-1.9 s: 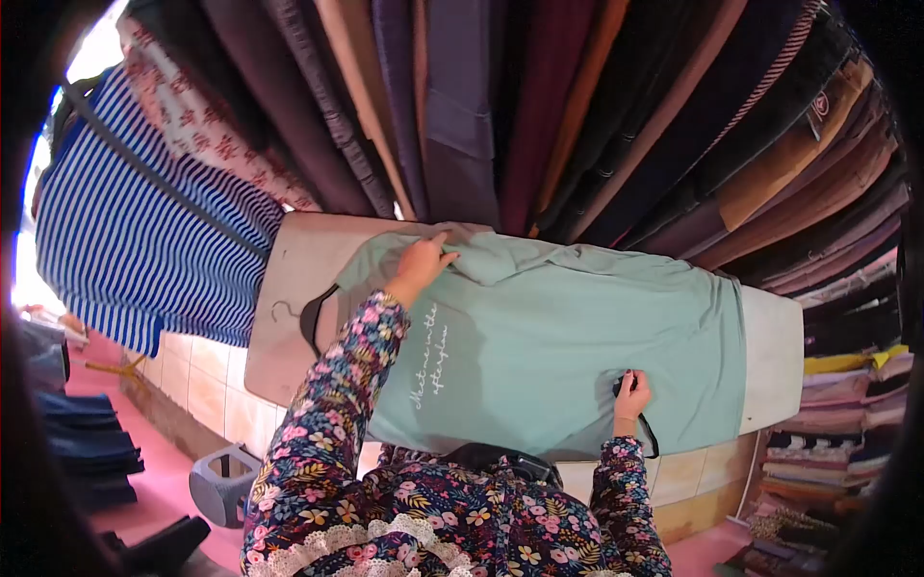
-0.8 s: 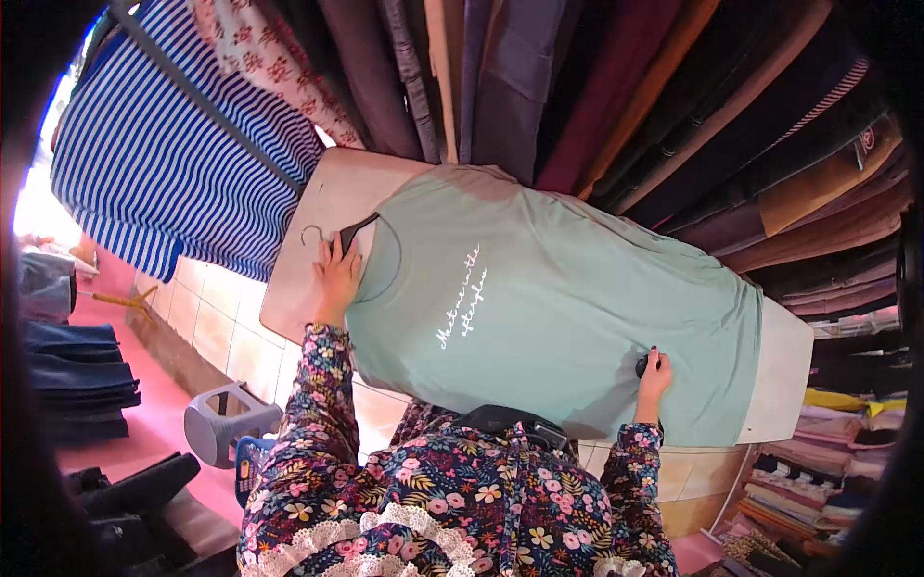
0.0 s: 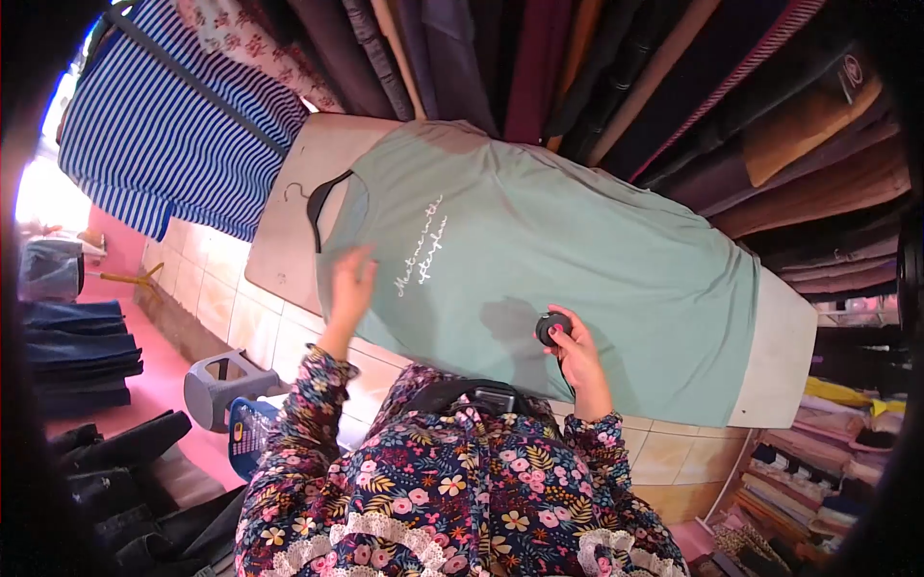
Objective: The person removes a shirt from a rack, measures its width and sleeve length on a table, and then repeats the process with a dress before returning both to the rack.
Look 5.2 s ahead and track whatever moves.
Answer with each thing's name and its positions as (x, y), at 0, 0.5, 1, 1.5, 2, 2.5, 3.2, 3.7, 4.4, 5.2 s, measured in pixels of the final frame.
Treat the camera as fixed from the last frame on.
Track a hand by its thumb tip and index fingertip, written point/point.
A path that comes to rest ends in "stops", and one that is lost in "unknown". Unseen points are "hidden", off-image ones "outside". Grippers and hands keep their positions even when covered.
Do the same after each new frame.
black retractable tape measure: (553, 329) (426, 285) (410, 253) (410, 253) (425, 257) (466, 269) (502, 278) (503, 279) (525, 287) (585, 304)
left hand: (372, 263)/(369, 247) (408, 274)/(418, 280) (340, 230)/(338, 230) (354, 260)/(346, 234) (361, 265)/(350, 235) (365, 266)/(356, 236) (369, 270)/(364, 239) (371, 268)/(363, 238) (379, 272)/(380, 244) (395, 275)/(399, 248)
right hand: (554, 325)/(552, 313) (424, 294)/(423, 272) (409, 260)/(409, 243) (410, 260)/(410, 243) (422, 263)/(422, 246) (468, 278)/(470, 260) (503, 288)/(508, 270) (503, 289)/(510, 271) (524, 297)/(530, 280) (580, 313)/(586, 297)

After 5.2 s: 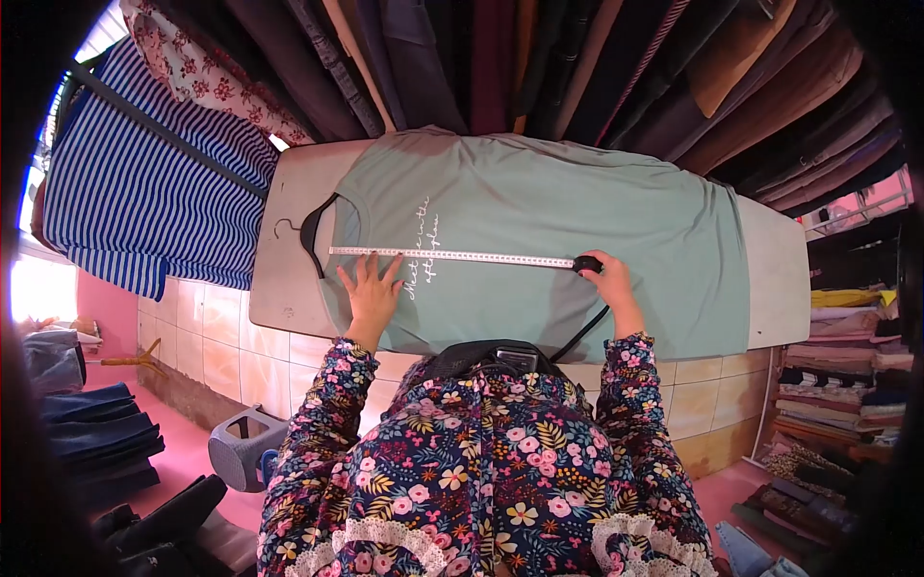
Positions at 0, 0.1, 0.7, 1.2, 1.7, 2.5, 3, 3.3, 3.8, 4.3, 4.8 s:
black retractable tape measure: (586, 264) (596, 265) (640, 271) (670, 275) (667, 266) (673, 270) (680, 272) (701, 273) (738, 283) (753, 282) (761, 284)
left hand: (400, 283)/(398, 255) (400, 282)/(398, 256) (417, 283)/(412, 253) (422, 276)/(416, 253) (450, 285)/(449, 255) (474, 285)/(468, 254) (470, 280)/(462, 253) (469, 280)/(460, 253) unknown
right hand: (583, 275)/(585, 258) (588, 273)/(591, 257) (621, 278)/(623, 260) (648, 279)/(651, 263) (649, 280)/(652, 266) (647, 279)/(646, 265) (657, 279)/(654, 266) (676, 279)/(675, 266) (706, 286)/(706, 274) (722, 286)/(721, 275) (739, 291)/(739, 279)

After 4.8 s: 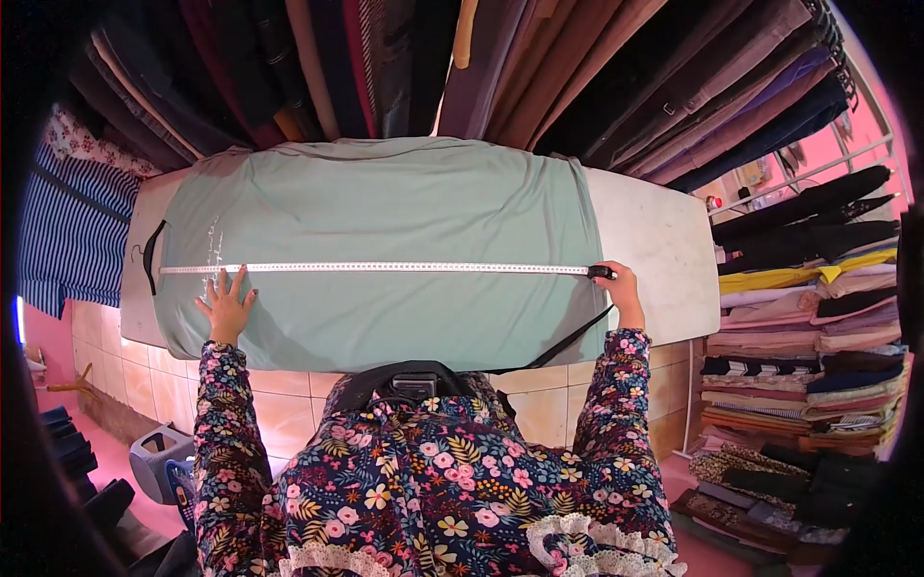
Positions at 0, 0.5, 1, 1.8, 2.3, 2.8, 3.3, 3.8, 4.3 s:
mint green T-shirt on black hanger: (375, 255) (375, 255) (375, 255) (375, 255) (375, 254) (357, 271) (339, 279) (358, 261) (339, 242)
black retractable tape measure: (599, 271) (617, 270) (617, 268) (616, 269) (627, 257) (711, 204) (680, 242) (648, 278) hidden
right hand: (598, 282)/(596, 267) (613, 282)/(611, 266) (614, 279)/(611, 264) (608, 278)/(609, 264) (619, 268)/(623, 254) (706, 208)/(718, 197) (617, 245)/(638, 241) (375, 268)/(389, 234) (290, 283)/(291, 253)

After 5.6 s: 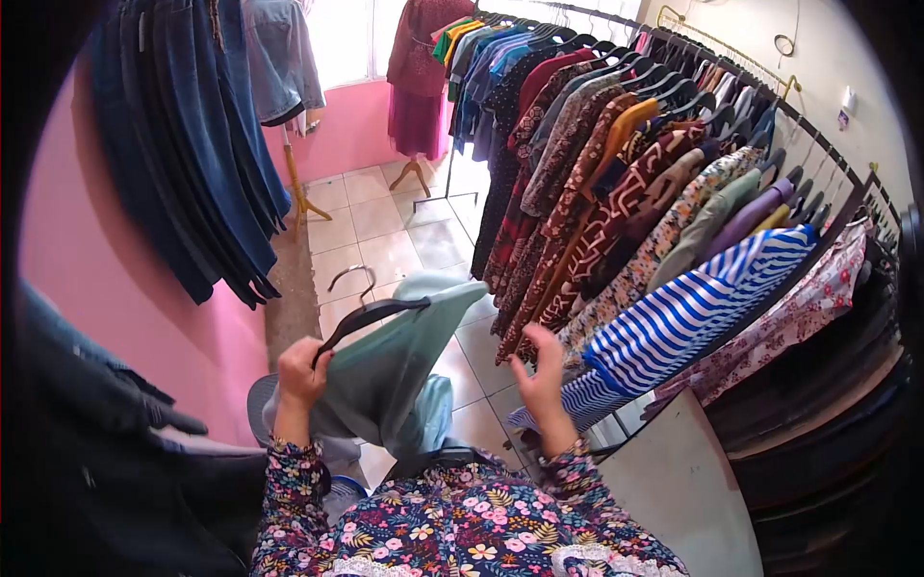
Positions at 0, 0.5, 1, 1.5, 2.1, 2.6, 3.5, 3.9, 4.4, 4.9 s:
mint green T-shirt on black hanger: (393, 375) (444, 255) (484, 190) (499, 194) (485, 157) (493, 107) (511, 93) stops
blue floral dress on black hanger: (501, 84) (501, 84) (501, 84) (501, 84) (536, 86) (524, 79) (509, 58) (511, 57) (487, 92) (399, 201)
left hand: (331, 350)/(324, 350) (402, 153)/(391, 145) (453, 106)/(452, 105) (493, 77)/(521, 87) (531, 119)/(542, 135) (516, 132)/(526, 142) (430, 178)/(433, 184) (435, 172)/(438, 177) (450, 171)/(455, 176) (459, 195)/(466, 201)
right hand: (512, 359)/(528, 331) (533, 217)/(533, 201) (548, 147)/(547, 141) (500, 120)/(511, 115) (496, 81)/(503, 80) (485, 39)/(495, 32) (526, 30)/(539, 32) (538, 34)/(546, 41) (476, 65)/(481, 67) (314, 139)/(316, 142)

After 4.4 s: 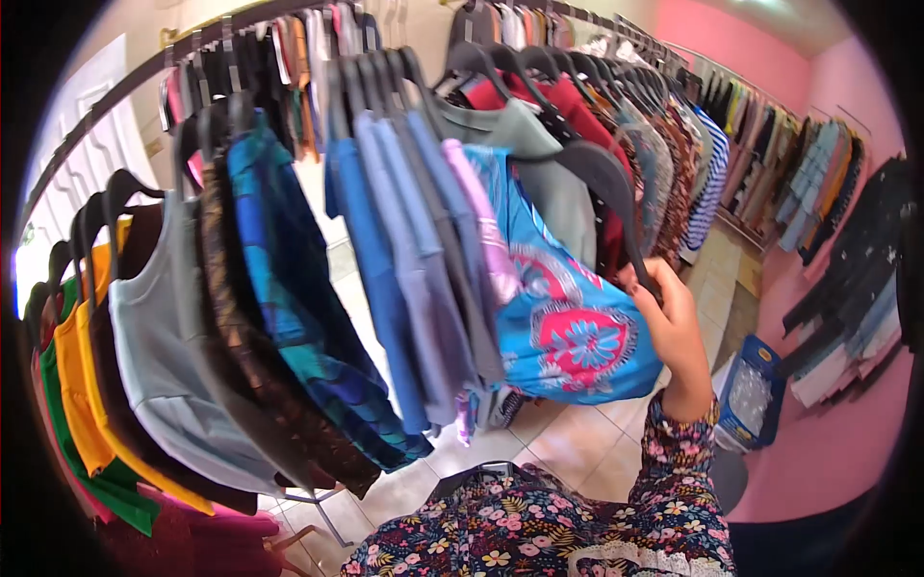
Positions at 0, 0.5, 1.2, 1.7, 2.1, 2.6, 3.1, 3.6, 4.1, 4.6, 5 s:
blue floral dress on black hanger: (563, 317) (700, 406) (741, 381) (758, 290) (762, 258) (759, 218) (756, 201) (766, 200) (751, 218) (722, 235) (724, 237)
left hand: (388, 482)/(383, 475) (454, 453)/(446, 445) (540, 397)/(538, 391) (667, 293)/(663, 292) (708, 253)/(708, 251) (721, 192)/(716, 187) (746, 170)/(737, 162) (755, 186)/(751, 185) (731, 189)/(729, 187) (707, 206)/(703, 199) (715, 232)/(713, 221)
right hand: (636, 288)/(632, 280) (805, 422)/(802, 421) (796, 383)/(794, 382) (807, 295)/(806, 295) (804, 262)/(802, 262) (794, 211)/(793, 211) (786, 192)/(784, 191) (791, 191)/(788, 190) (772, 196)/(769, 195) (735, 204)/(733, 204) (755, 215)/(757, 212)

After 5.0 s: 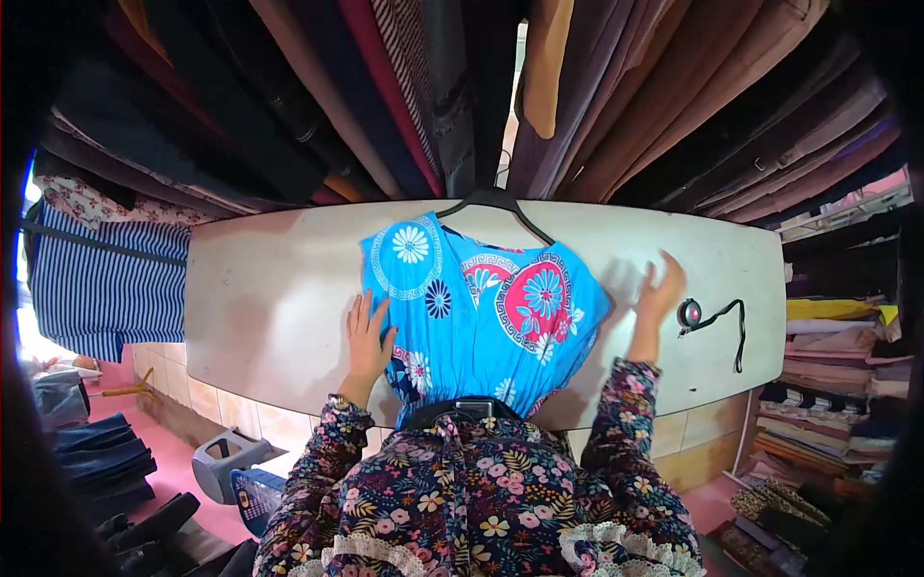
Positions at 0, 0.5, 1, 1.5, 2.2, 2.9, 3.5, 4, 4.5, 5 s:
black retractable tape measure: (689, 313) (682, 336) (625, 327) (628, 318) (651, 347) (578, 312) (577, 301) (592, 316) (596, 323) (594, 324)
blue floral dress on black hanger: (476, 325) (476, 325) (476, 325) (478, 329) (477, 341) (459, 352) stops
left hand: (392, 328)/(387, 302) (393, 282)/(390, 252) (394, 273)/(387, 241) (389, 272)/(383, 241) (549, 300)/(562, 279) (550, 298)/(547, 299) (527, 268)/(523, 267) (523, 271)/(520, 264) stops
right hand: (649, 264)/(662, 252) (675, 339)/(687, 325) (611, 321)/(618, 310) (616, 310)/(619, 304) (628, 356)/(646, 328) (570, 320)/(582, 308) (571, 310)/(580, 299) (582, 325)/(591, 315) stops

